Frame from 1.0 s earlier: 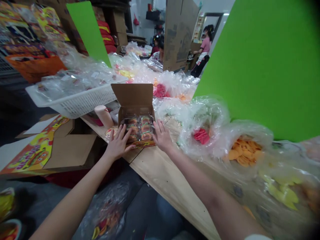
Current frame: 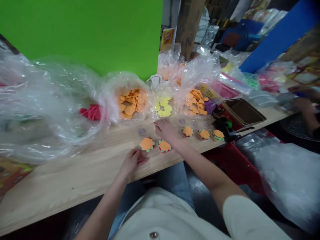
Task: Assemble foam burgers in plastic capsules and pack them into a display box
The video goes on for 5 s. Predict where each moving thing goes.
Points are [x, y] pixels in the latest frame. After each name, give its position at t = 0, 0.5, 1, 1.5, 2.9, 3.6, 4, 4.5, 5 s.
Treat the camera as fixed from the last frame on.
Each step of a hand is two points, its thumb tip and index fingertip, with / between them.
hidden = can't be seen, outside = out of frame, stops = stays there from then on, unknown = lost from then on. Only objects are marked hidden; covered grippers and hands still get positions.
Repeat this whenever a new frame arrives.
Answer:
foam burger in clear capsule: [146, 144] [135, 150] [133, 152] [135, 153] [148, 197] stops
left hand: [141, 152]/[142, 152] [128, 154]/[127, 155] [125, 152]/[125, 155] [127, 155]/[128, 153] [135, 182]/[141, 190] [147, 215]/[140, 180] [136, 198]/[138, 192] [136, 205]/[138, 191] [130, 198]/[139, 191]
right hand: [157, 128]/[154, 125] [140, 126]/[138, 124] [138, 134]/[134, 133] [139, 149]/[136, 145] [144, 167]/[149, 179] [145, 167]/[149, 179] [141, 170]/[149, 180] stops

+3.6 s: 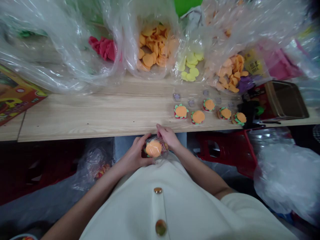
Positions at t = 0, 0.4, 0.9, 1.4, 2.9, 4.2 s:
foam burger in clear capsule: [154, 148] [154, 150] [154, 150] [154, 149] [156, 125] [152, 137]
left hand: [154, 162]/[151, 135] [146, 147]/[147, 144] [145, 152]/[147, 143] [141, 145]/[148, 143] [143, 123]/[144, 119] [153, 133]/[154, 126]
right hand: [158, 125]/[159, 137] [153, 126]/[157, 137] [153, 127]/[156, 137] [153, 127]/[156, 137] [170, 110]/[169, 122] [153, 120]/[155, 127]

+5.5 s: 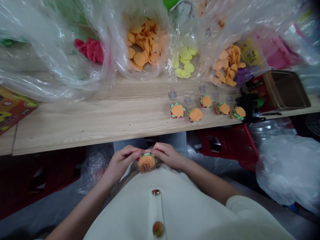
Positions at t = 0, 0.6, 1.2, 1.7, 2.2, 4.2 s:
foam burger in clear capsule: [146, 162] [155, 165] [160, 164] [163, 167] [165, 129] hidden
left hand: [140, 152]/[143, 153] [149, 156]/[151, 153] [157, 157]/[159, 153] [162, 159]/[166, 158] [160, 122]/[165, 121] unknown
right hand: [153, 152]/[157, 156] [153, 159]/[158, 159] [161, 157]/[165, 160] [166, 162]/[167, 164] [178, 123]/[174, 130] [232, 121]/[226, 121]

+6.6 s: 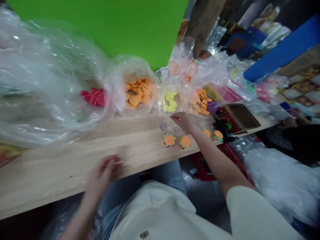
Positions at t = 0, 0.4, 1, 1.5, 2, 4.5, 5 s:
foam burger in clear capsule: [170, 141] [166, 140] [154, 146] [153, 144] [153, 145] [158, 184] [158, 176]
right hand: [173, 120]/[170, 120] [167, 119]/[167, 119] [169, 159]/[165, 147] [166, 159]/[163, 146] [162, 160]/[161, 145] [159, 155]/[159, 153] [164, 155]/[165, 167]

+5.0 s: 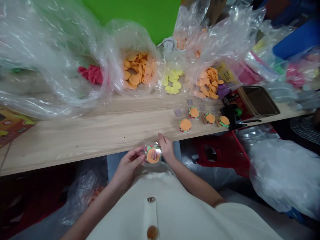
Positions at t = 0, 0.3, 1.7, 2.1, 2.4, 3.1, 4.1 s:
foam burger in clear capsule: [153, 155] [148, 161] [151, 166] [146, 164] [144, 160] [147, 143] [151, 153]
left hand: [145, 158]/[144, 149] [142, 159]/[144, 153] [150, 156]/[150, 157] [141, 154]/[145, 152] [142, 154]/[144, 149] [149, 150]/[145, 136] [145, 143]/[147, 142]
right hand: [160, 136]/[160, 147] [146, 146]/[149, 152] [158, 159]/[160, 163] [155, 157]/[158, 163] [150, 147]/[153, 152] [156, 139]/[158, 143] [162, 150]/[162, 157]

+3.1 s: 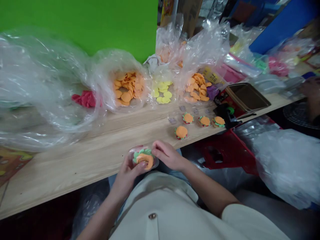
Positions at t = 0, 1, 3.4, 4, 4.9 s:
foam burger in clear capsule: [144, 159] [150, 169] [163, 126] [152, 129] [133, 134]
left hand: [146, 167]/[141, 152] [142, 159]/[145, 157] [164, 126]/[165, 124] [154, 132]/[150, 125] [135, 138]/[133, 131]
right hand: [152, 154]/[155, 157] [160, 163]/[162, 171] [229, 131]/[228, 132] [160, 139]/[165, 123] [144, 147]/[144, 149]

